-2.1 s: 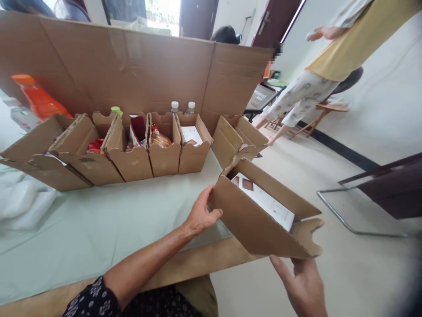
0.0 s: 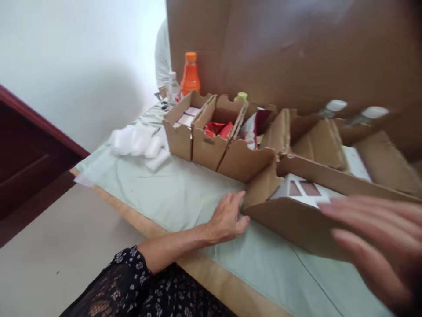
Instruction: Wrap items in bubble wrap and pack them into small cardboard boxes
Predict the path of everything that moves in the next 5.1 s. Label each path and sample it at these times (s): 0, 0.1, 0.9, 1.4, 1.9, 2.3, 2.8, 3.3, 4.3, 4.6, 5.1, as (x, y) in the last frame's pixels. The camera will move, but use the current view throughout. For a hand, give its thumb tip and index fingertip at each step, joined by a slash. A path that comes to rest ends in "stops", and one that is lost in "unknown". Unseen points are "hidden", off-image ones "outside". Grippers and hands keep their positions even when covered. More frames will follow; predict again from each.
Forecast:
cardboard box with white carton inside: (330, 207) (321, 213) stops
bubble wrap sheet: (131, 139) (131, 139) (125, 141) (200, 221) (223, 299) (282, 311) (242, 273) (233, 257) (218, 262) (218, 254) (217, 244)
left hand: (243, 216)/(245, 193) (224, 207)/(228, 189) (124, 131)/(126, 131) (190, 202)/(185, 207) (225, 288)/(226, 271) outside/(250, 270) (194, 273)/(203, 282) (203, 236)/(201, 239) (212, 212)/(221, 208) (196, 290)/(213, 281) (201, 260)/(207, 255)

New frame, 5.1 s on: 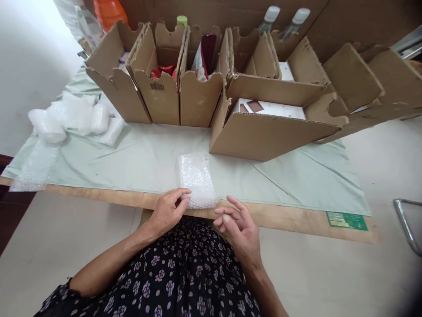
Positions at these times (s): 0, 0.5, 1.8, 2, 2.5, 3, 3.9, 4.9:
cardboard box with white carton inside: (272, 122) (272, 122) (272, 122) (272, 122) (272, 122) (272, 122) (272, 122) (289, 132)
bubble wrap sheet: (196, 181) (197, 184) (242, 179) (343, 84) (242, 90) (241, 93) (231, 111) (231, 111)
left hand: (187, 198)/(191, 194) (188, 205)/(192, 194) (222, 190)/(227, 166) (214, 165)/(217, 150) (213, 164)/(214, 162) (215, 167)/(215, 167) (212, 165)/(213, 166) (244, 179)/(227, 134)
right hand: (221, 214)/(220, 198) (205, 204)/(194, 199) (253, 186)/(247, 174) (320, 107)/(325, 89) (239, 99)/(244, 101) (237, 91)/(235, 100) (260, 89)/(248, 93) (344, 171)/(353, 140)

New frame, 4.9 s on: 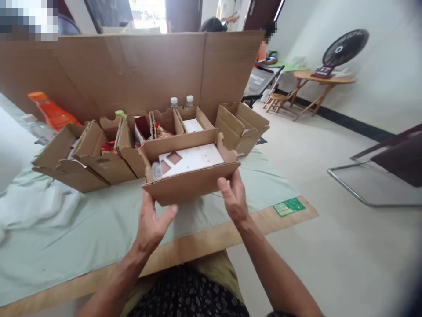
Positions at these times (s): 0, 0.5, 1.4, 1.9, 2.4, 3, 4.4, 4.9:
cardboard box with white carton inside: (190, 170) (227, 190) (250, 186) (254, 189) (238, 179) (253, 176) (224, 140) (226, 133)
left hand: (179, 211)/(158, 181) (214, 247)/(190, 203) (221, 197)/(208, 178) (226, 184)/(216, 175) (223, 231)/(206, 207) (237, 185)/(221, 169) (223, 186)/(217, 175) (208, 218)/(216, 207)
right hand: (224, 184)/(229, 162) (266, 196)/(261, 174) (281, 225)/(289, 207) (278, 219)/(283, 191) (269, 181)/(258, 174) (270, 205)/(265, 190) (231, 157)/(236, 158) (229, 152)/(234, 158)

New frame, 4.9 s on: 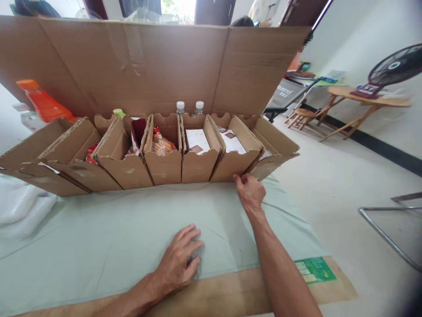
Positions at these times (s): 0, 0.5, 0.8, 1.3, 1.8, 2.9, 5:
cardboard box with white carton inside: (198, 150) (194, 154) (234, 236) (197, 201) (212, 217) (159, 187) (159, 187)
long bubble wrap sheet: (18, 204) (18, 204) (18, 204) (18, 204) (18, 204) outside outside
left hand: (193, 260)/(205, 246) (180, 239)/(181, 219) (172, 241)/(157, 209) (161, 236)/(150, 206) (166, 216)/(166, 195) outside outside
right hand: (235, 175)/(239, 183) (201, 169)/(198, 170) (296, 310)/(294, 274) (231, 255)/(245, 230) (210, 256)/(230, 237) (194, 229)/(197, 221) outside/(197, 306)

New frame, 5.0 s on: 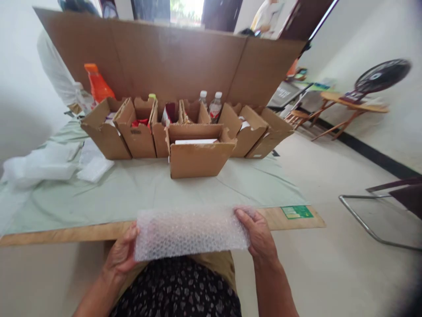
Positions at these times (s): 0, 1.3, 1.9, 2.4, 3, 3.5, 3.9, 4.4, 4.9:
long bubble wrap sheet: (191, 233) (189, 187) (202, 189) (198, 190) (194, 191) (194, 191) (190, 193) (164, 196) (148, 187)
left hand: (142, 236)/(147, 226) (161, 202)/(167, 192) (166, 205)/(170, 197) (152, 191)/(157, 190) (144, 211)/(154, 203) (150, 211)/(156, 201) (143, 206)/(150, 206) (135, 185)/(146, 177) (151, 222)/(153, 213)
right hand: (235, 212)/(233, 213) (206, 196)/(204, 189) (245, 197)/(243, 192) (233, 192)/(230, 192) (243, 208)/(235, 206) (241, 216)/(232, 210) (231, 213)/(225, 213) (172, 255)/(167, 259) (164, 208)/(160, 204)

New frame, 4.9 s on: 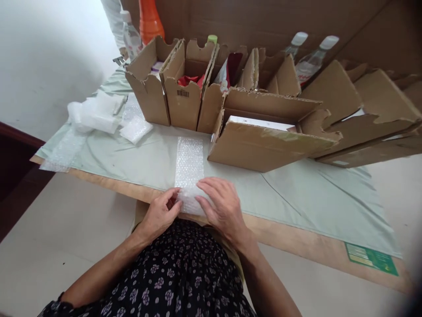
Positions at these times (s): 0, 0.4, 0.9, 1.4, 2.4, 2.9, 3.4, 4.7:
long bubble wrap sheet: (190, 176) (189, 174) (191, 176) (191, 176) (189, 184) (191, 194) (209, 220) (327, 93)
left hand: (180, 201)/(183, 191) (175, 193)/(175, 177) (176, 198)/(180, 192) (179, 199)/(181, 187) (180, 182)/(180, 174) (191, 196)/(187, 178) (207, 223)/(206, 191) (235, 132)/(240, 124)
right hand: (199, 197)/(195, 191) (194, 211)/(188, 202) (199, 200)/(193, 193) (195, 201)/(188, 196) (197, 199)/(194, 188) (202, 202)/(196, 195) (213, 215)/(210, 209) (336, 94)/(329, 83)

